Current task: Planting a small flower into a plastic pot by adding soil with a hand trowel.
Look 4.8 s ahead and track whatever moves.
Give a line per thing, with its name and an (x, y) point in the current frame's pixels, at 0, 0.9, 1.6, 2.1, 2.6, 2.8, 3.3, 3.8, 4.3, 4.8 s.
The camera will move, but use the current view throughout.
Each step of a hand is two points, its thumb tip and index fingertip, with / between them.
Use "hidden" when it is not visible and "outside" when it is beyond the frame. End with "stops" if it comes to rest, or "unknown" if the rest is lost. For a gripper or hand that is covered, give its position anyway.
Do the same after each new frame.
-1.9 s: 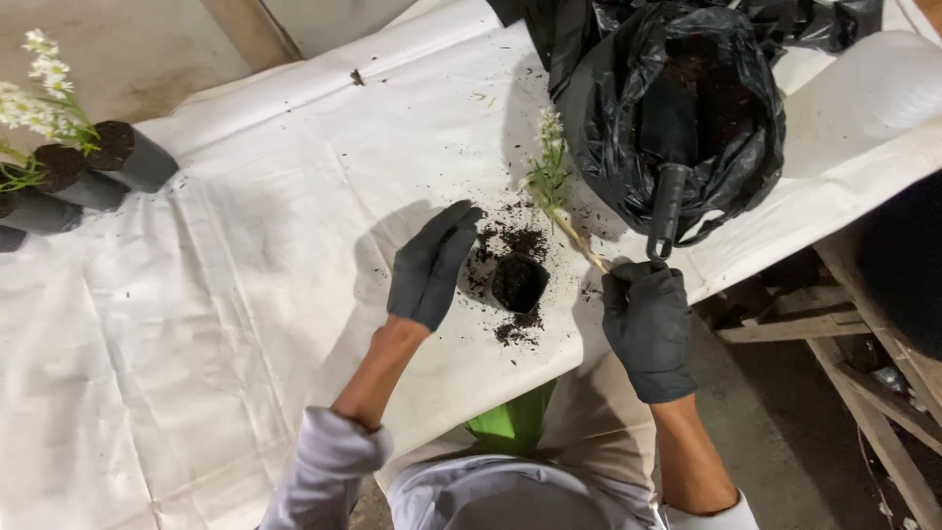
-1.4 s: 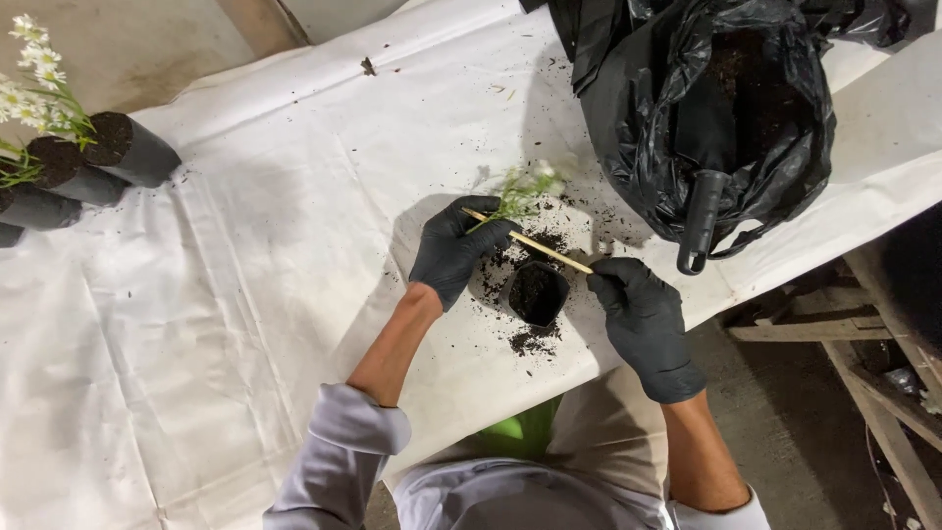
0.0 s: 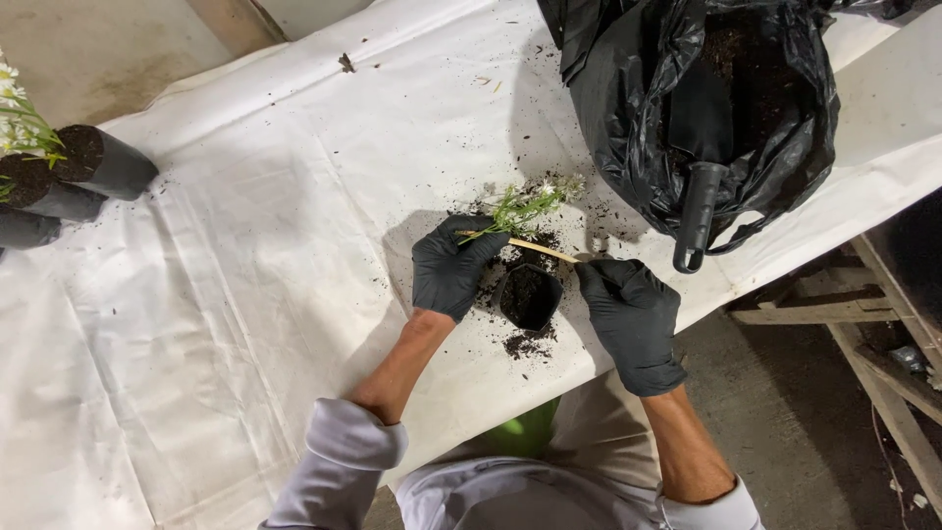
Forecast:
black hand trowel: (704, 159) (704, 159) (794, 103) (821, 100) (884, 138) (796, 141) (819, 171) (753, 278) (685, 287) (648, 296)
thin wooden stick: (536, 247) (604, 278) stops
left hand: (503, 233)/(491, 221) (507, 236)/(459, 173) (500, 351)/(485, 270) (522, 345)/(503, 253) (528, 340)/(504, 252) (532, 340)/(506, 253) (540, 343)/(509, 258) (534, 336)/(501, 251) (537, 336)/(498, 251) (537, 338)/(508, 256)
right hand: (572, 269)/(592, 265) (683, 279)/(716, 269) (855, 120)/(913, 75) (873, 98)/(894, 74) outside/(930, 135) (833, 123)/(840, 131) (869, 162)/(877, 182) (807, 285)/(812, 295) (701, 272)/(741, 323) (658, 286)/(659, 297)

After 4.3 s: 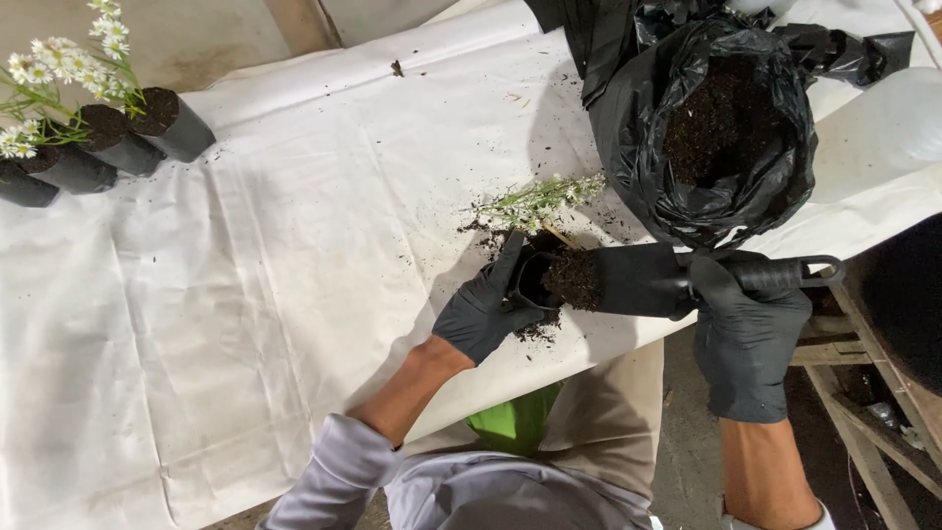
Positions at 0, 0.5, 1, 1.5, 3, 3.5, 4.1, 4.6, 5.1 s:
black hand trowel: (680, 280) (648, 279) (617, 266) (618, 258) (597, 276) (588, 280) (611, 277) (601, 276) (599, 266)
left hand: (545, 315)/(519, 232) (544, 319)/(527, 239) (555, 321)/(532, 234) (551, 315)/(531, 232) (558, 324)/(544, 240) (562, 326)/(551, 246) (568, 328)/(560, 250) (569, 329)/(565, 254) (556, 325)/(556, 253)
right hand: (695, 259)/(727, 302) (659, 260)/(660, 267) (603, 245)/(613, 258) (610, 232)/(630, 232) (589, 255)/(593, 265) (588, 265)/(600, 274) (615, 260)/(624, 271) (607, 273)/(615, 273) (600, 242)/(609, 240)

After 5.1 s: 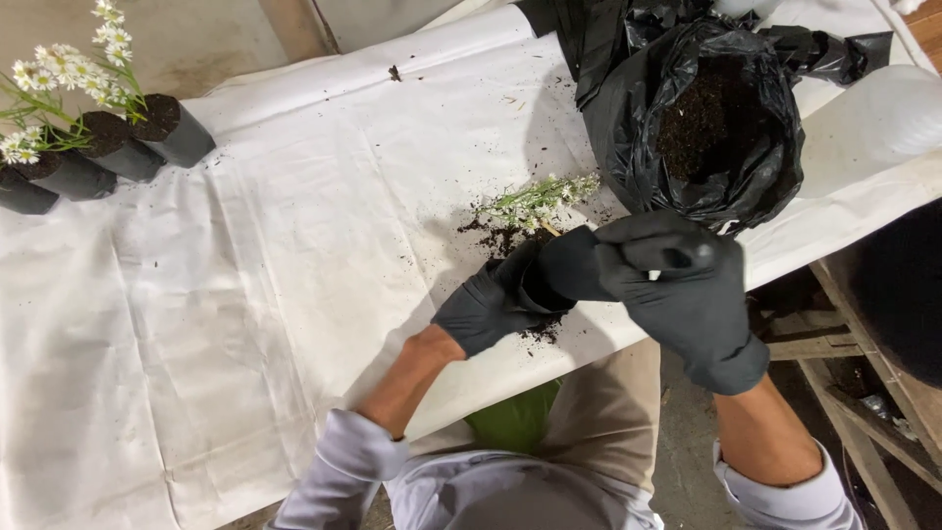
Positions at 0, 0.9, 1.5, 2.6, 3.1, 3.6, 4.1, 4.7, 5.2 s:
black hand trowel: (596, 262) (588, 269) (577, 275) (587, 278) (586, 278) (743, 267) (707, 139) (706, 149) (706, 149)
left hand: (555, 321)/(553, 251) (529, 293)/(530, 246) (537, 290)/(532, 251) (521, 290)/(535, 258) (528, 308)/(551, 253) (546, 329)/(542, 248) (538, 298)/(542, 256) (543, 266)/(541, 260) (541, 270)/(529, 271)
right hand: (597, 237)/(605, 234) (592, 242)/(605, 255) (582, 251)/(589, 272) (614, 259)/(615, 285) (596, 254)/(602, 262) (780, 249)/(818, 285) (709, 193)/(687, 151) (569, 314)/(562, 296) (569, 315)/(565, 298)

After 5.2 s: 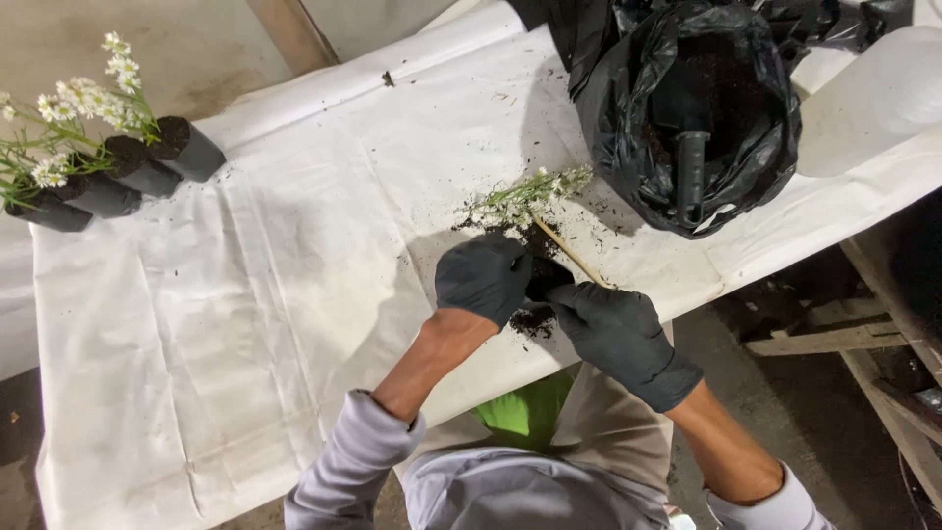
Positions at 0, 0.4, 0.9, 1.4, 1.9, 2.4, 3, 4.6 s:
black hand trowel: (689, 132) (689, 132) (689, 132) (689, 132) (689, 132) (686, 133) (752, 115) (743, 121)
small black plastic pot: (545, 280) (549, 278) (551, 274) (542, 269) (542, 269) (538, 269) (538, 269) (549, 259)
left hand: (526, 264)/(516, 267) (538, 254)/(527, 259) (548, 246)/(529, 235) (534, 254)/(515, 242) (539, 260)/(529, 239) (534, 253)/(536, 246) (544, 275)/(538, 234) outside
right hand: (562, 309)/(556, 292) (556, 313)/(551, 289) (554, 305)/(552, 282) (559, 297)/(557, 275) (588, 287)/(593, 260) (669, 227)/(682, 190) (793, 153)/(809, 129) (743, 113)/(766, 101)

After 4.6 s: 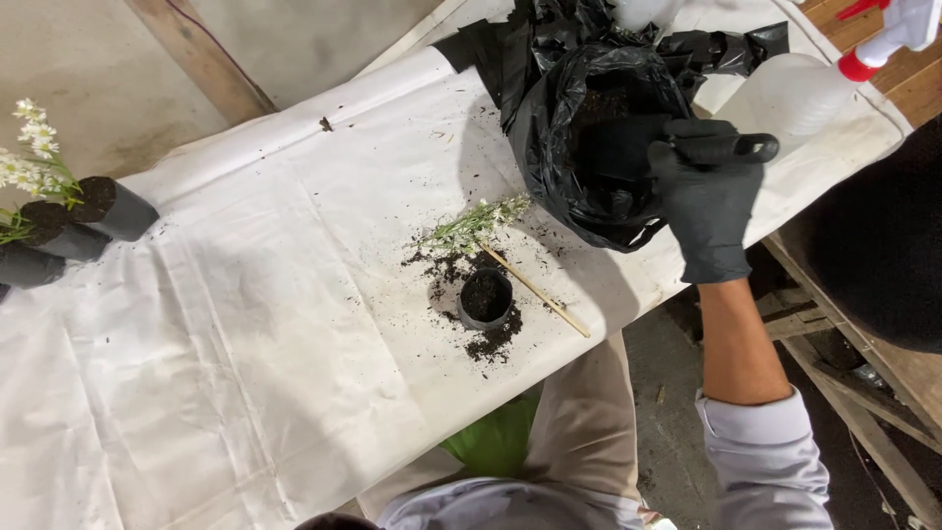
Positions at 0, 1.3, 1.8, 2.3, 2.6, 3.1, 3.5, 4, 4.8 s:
black hand trowel: (655, 149) (671, 158) (677, 166) (695, 198) (622, 260) (580, 277) (578, 270) (561, 284) (527, 300)
left hand: outside (503, 337)/(460, 264) (504, 330)/(462, 268) (497, 327)/(457, 266) (492, 328)/(456, 268) (499, 323)/(453, 261) (497, 331)/(460, 249) (500, 319)/(475, 259) (508, 336)/(478, 256)
right hand: (653, 142)/(671, 131) (684, 155)/(681, 148) (682, 160)/(684, 154) (710, 197)/(709, 185) (639, 254)/(638, 254) (578, 260)/(585, 252) (566, 256)/(572, 242) (563, 276)/(568, 268) (529, 288)/(527, 284)

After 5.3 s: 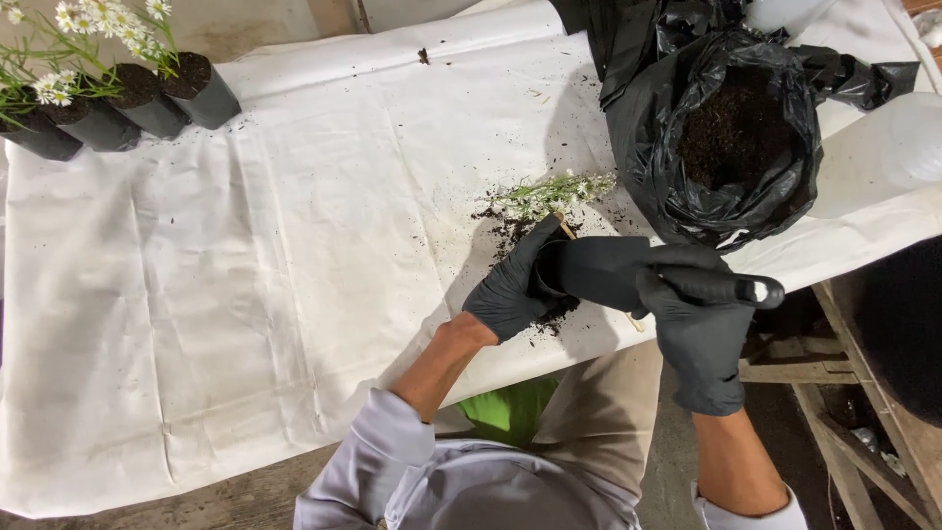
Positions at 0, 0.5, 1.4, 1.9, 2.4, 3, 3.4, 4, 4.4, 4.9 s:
black hand trowel: (642, 275) (637, 271) (655, 275) (633, 276) (638, 278) (669, 281) (649, 282) (624, 280) (673, 295) (699, 304)
left hand: (562, 301)/(563, 222) (580, 305)/(562, 225) (581, 311)/(555, 218) (582, 314)/(553, 219) (585, 312)/(557, 220) (574, 303)/(542, 212) (572, 302)/(547, 207) (582, 297)/(550, 207) (572, 299)/(554, 214) (561, 285)/(546, 204)
right hand: (640, 267)/(653, 257) (622, 257)/(637, 253) (653, 261)/(655, 260) (630, 272)/(641, 262) (634, 263)/(636, 262) (660, 271)/(674, 268) (638, 268)/(654, 264) (625, 280)/(635, 279) (675, 285)/(681, 277) (681, 288)/(705, 285)

